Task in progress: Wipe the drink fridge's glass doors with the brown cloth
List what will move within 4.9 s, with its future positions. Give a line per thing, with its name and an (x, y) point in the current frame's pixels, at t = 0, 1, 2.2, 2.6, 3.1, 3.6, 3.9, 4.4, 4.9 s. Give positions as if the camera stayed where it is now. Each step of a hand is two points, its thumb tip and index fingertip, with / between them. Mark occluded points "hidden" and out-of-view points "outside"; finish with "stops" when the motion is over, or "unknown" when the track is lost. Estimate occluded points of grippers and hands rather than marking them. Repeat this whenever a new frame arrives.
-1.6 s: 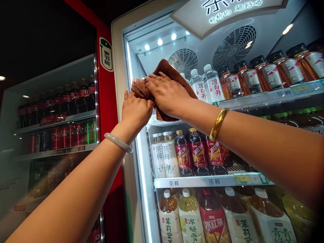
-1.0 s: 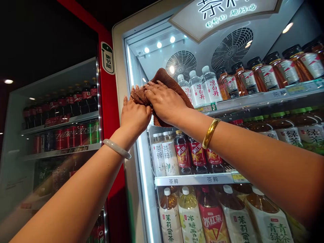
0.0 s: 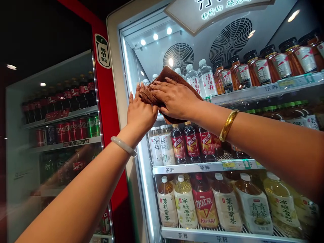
brown cloth: (170, 90) (169, 94) (169, 48) (192, 37) (223, 32) (254, 5) (276, 9) outside outside
left hand: (156, 103)/(151, 86) (153, 105)/(150, 87) (156, 68)/(153, 56) (173, 60)/(168, 43) (207, 46)/(203, 21) (221, 34)/(217, 12) (239, 31)/(236, 8) (262, 23)/(257, 1) (297, 16)/outside
right hand: (157, 105)/(148, 91) (166, 106)/(157, 98) (166, 60)/(160, 55) (188, 53)/(178, 45) (221, 45)/(208, 33) (246, 22)/(235, 14) (268, 27)/(252, 14) (305, 15)/outside outside

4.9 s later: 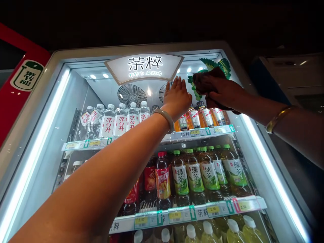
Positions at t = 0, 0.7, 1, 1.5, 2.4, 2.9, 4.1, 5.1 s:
brown cloth: (212, 84) (224, 84) (235, 81) (241, 85) (264, 118) (274, 149) (304, 198) outside
left hand: (187, 94)/(184, 80) (213, 91)/(209, 82) (220, 94)/(217, 81) (235, 97)/(231, 84) (257, 134)/(243, 117) (266, 159)/(249, 135) (302, 224)/(278, 184) outside/(322, 239)
right hand: (206, 94)/(200, 79) (219, 93)/(213, 78) (231, 91)/(226, 75) (238, 91)/(235, 78) (263, 133)/(249, 111) (277, 163)/(260, 138) (312, 223)/(290, 189) outside/(321, 239)

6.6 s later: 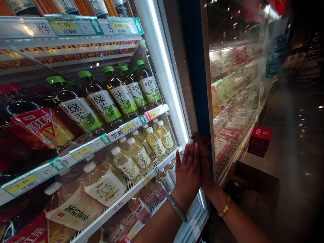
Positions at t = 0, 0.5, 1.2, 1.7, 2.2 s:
brown cloth: hidden hidden (164, 156) (151, 163) (149, 163)
left hand: (196, 162)/(196, 145) (193, 159)/(186, 139) (152, 180)/(142, 158) (131, 196)/(120, 172) (112, 210)/(99, 184)

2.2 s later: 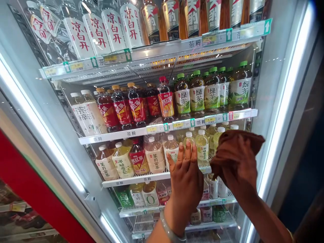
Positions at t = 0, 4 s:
brown cloth: (235, 153) (99, 171)
left hand: (192, 169)/(195, 146) (75, 173)/(60, 155)
right hand: (220, 160)/(232, 144) (101, 176)/(88, 164)

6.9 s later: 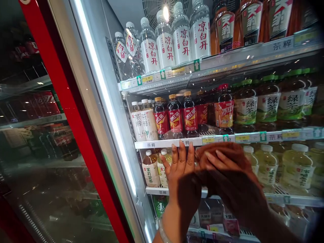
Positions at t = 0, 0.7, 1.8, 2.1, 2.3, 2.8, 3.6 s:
brown cloth: (220, 165) (251, 163) (292, 171) (283, 164) (292, 167) (318, 175) outside
left hand: (191, 168)/(191, 146) (193, 168)/(196, 147) (218, 167)/(227, 146) (247, 168)/(255, 145) (242, 167)/(263, 144) (271, 173)/(284, 146) (304, 175)/(316, 146)
right hand: (219, 177)/(211, 161) (242, 175)/(248, 157) (278, 180)/(287, 161) (275, 178)/(278, 158) unknown

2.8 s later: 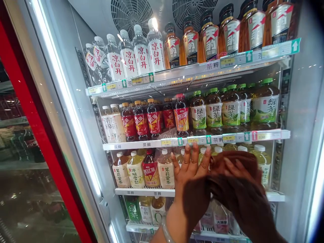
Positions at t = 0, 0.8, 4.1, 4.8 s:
brown cloth: (232, 172) (258, 158) (253, 159) (238, 150)
left hand: (204, 172)/(207, 149) (223, 173)/(227, 149) (218, 163)/(220, 139) (190, 159)/(190, 139)
right hand: (226, 183)/(224, 167) (239, 174)/(239, 155) (232, 172)/(233, 152) (220, 167)/(224, 145)

